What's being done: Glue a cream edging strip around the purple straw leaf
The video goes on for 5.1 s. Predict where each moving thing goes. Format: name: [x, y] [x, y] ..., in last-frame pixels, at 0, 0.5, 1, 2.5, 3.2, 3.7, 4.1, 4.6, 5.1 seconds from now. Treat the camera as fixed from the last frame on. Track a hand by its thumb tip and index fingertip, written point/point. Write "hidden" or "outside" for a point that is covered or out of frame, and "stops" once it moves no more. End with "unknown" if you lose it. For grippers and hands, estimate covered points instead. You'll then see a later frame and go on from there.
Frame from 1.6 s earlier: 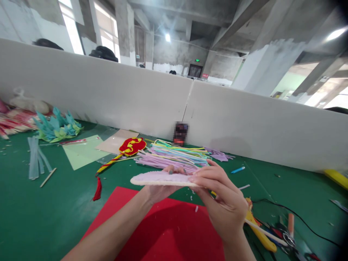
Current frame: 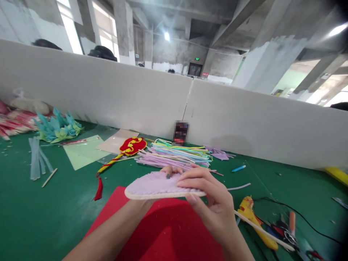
right hand: [186, 195]/[178, 189] [189, 188]/[180, 189] [189, 184]/[187, 183] [192, 186]/[186, 188] [183, 188]/[184, 185] [186, 187]/[185, 185] [196, 184]/[189, 183] [190, 187]/[189, 192] [190, 200]/[186, 181]

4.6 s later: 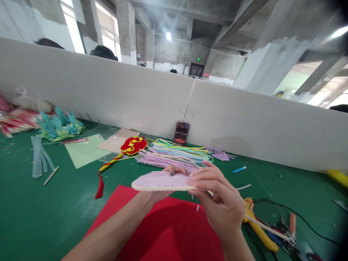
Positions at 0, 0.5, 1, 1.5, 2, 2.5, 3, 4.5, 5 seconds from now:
purple leaf with cream edging strip: [166, 181] [166, 180] [169, 181] [167, 172] [166, 179] [202, 161] [198, 160] [187, 170] [185, 172]
left hand: [174, 174]/[169, 176] [174, 171]/[170, 173] [174, 173]/[170, 178] [170, 162]/[176, 162] [172, 162]/[181, 167] [174, 177]/[183, 162] [165, 145]/[176, 148] [173, 150]/[179, 156] [182, 165]/[182, 162]
right hand: [192, 186]/[191, 192] [191, 199]/[188, 181] [187, 184]/[185, 178] [199, 180]/[209, 156] [180, 182]/[188, 163] [222, 159]/[220, 158] [216, 156]/[212, 155] [200, 161]/[199, 157] [196, 161]/[195, 158]

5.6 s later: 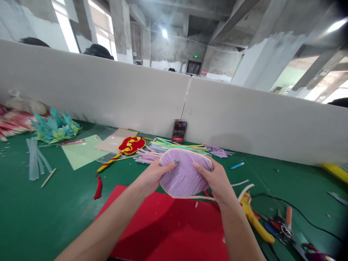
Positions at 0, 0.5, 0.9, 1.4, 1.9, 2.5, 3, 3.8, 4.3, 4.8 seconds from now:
purple leaf with cream edging strip: [184, 173] [187, 167] [186, 168] [185, 166] [185, 167] [185, 169] [185, 167] [185, 163] [189, 170] [185, 172]
left hand: [180, 164]/[181, 160] [176, 161]/[176, 159] [181, 169]/[181, 159] [173, 167]/[179, 170] [176, 168]/[176, 168] [179, 170]/[179, 171] [177, 169]/[181, 170] [176, 166]/[178, 167] [183, 173]/[186, 173] [186, 174]/[186, 176]
right hand: [192, 163]/[191, 157] [195, 159]/[196, 154] [191, 165]/[195, 166] [199, 177]/[202, 170] [200, 174]/[203, 166] [199, 177]/[200, 175] [200, 175]/[201, 179] [215, 162]/[204, 157] [194, 172]/[197, 167] [193, 176]/[194, 176]

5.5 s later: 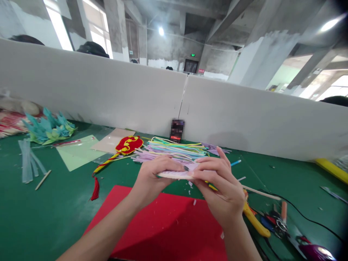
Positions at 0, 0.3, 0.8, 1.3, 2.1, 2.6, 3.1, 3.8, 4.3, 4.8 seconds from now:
purple leaf with cream edging strip: [182, 171] [185, 164] [184, 164] [182, 168] [182, 172] [182, 169] [196, 156] [183, 191] [165, 198] [167, 196]
left hand: [183, 174]/[184, 176] [178, 167]/[178, 169] [178, 167]/[180, 168] [180, 169]/[181, 170] [182, 174]/[184, 175] [179, 171]/[183, 172] [145, 139]/[161, 140] [165, 190]/[166, 196] [150, 194]/[150, 189] [153, 177]/[157, 182]
right hand: [192, 175]/[192, 179] [190, 176]/[202, 153] [206, 165]/[203, 150] [188, 173]/[187, 171] [194, 177]/[190, 179] [191, 175]/[189, 179] [210, 154]/[206, 151] [190, 191]/[187, 183] [174, 191]/[174, 178] [179, 193]/[180, 191]

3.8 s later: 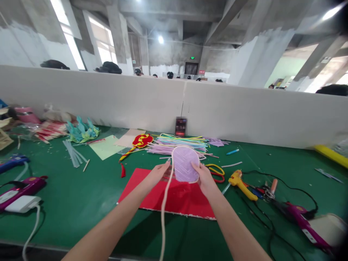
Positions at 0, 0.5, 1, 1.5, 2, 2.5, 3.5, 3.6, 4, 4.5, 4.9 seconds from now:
purple leaf with cream edging strip: [185, 164] [174, 170] [175, 171] [176, 171] [176, 171] [176, 172] [175, 175] [175, 175] [175, 174] [174, 176] [175, 181]
left hand: [173, 162]/[174, 168] [163, 165]/[163, 165] [164, 159]/[167, 164] [165, 163]/[166, 163] [166, 163]/[166, 163] [167, 165]/[166, 164] [171, 169]/[169, 164] [171, 169]/[169, 164] [171, 169]/[169, 164] [170, 167]/[168, 166] [173, 171]/[171, 169]
right hand: [190, 163]/[189, 160] [179, 165]/[180, 159] [183, 168]/[184, 169] [184, 169]/[186, 169] [184, 170]/[186, 170] [189, 166]/[187, 169] [186, 169]/[186, 171] [186, 169]/[186, 171] [182, 171]/[183, 170] [183, 170]/[183, 170] [185, 169]/[184, 173]

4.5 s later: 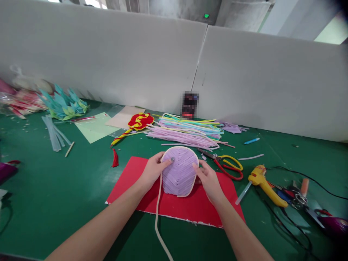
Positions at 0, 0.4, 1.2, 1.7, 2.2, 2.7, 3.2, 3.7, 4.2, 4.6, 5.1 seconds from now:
purple leaf with cream edging strip: [179, 171] [182, 178] [187, 179] [185, 181] [184, 182] [187, 180] [189, 178] stops
left hand: [174, 160]/[172, 156] [179, 165]/[176, 161] [179, 166]/[180, 161] [179, 167]/[176, 165] [180, 168]/[173, 167] [175, 160]/[172, 165] [174, 159]/[173, 163] stops
right hand: [193, 165]/[191, 163] [196, 163]/[193, 167] [201, 161]/[197, 164] [196, 164]/[195, 166] [195, 164]/[193, 168] [198, 164]/[198, 168] [202, 163]/[201, 165] stops

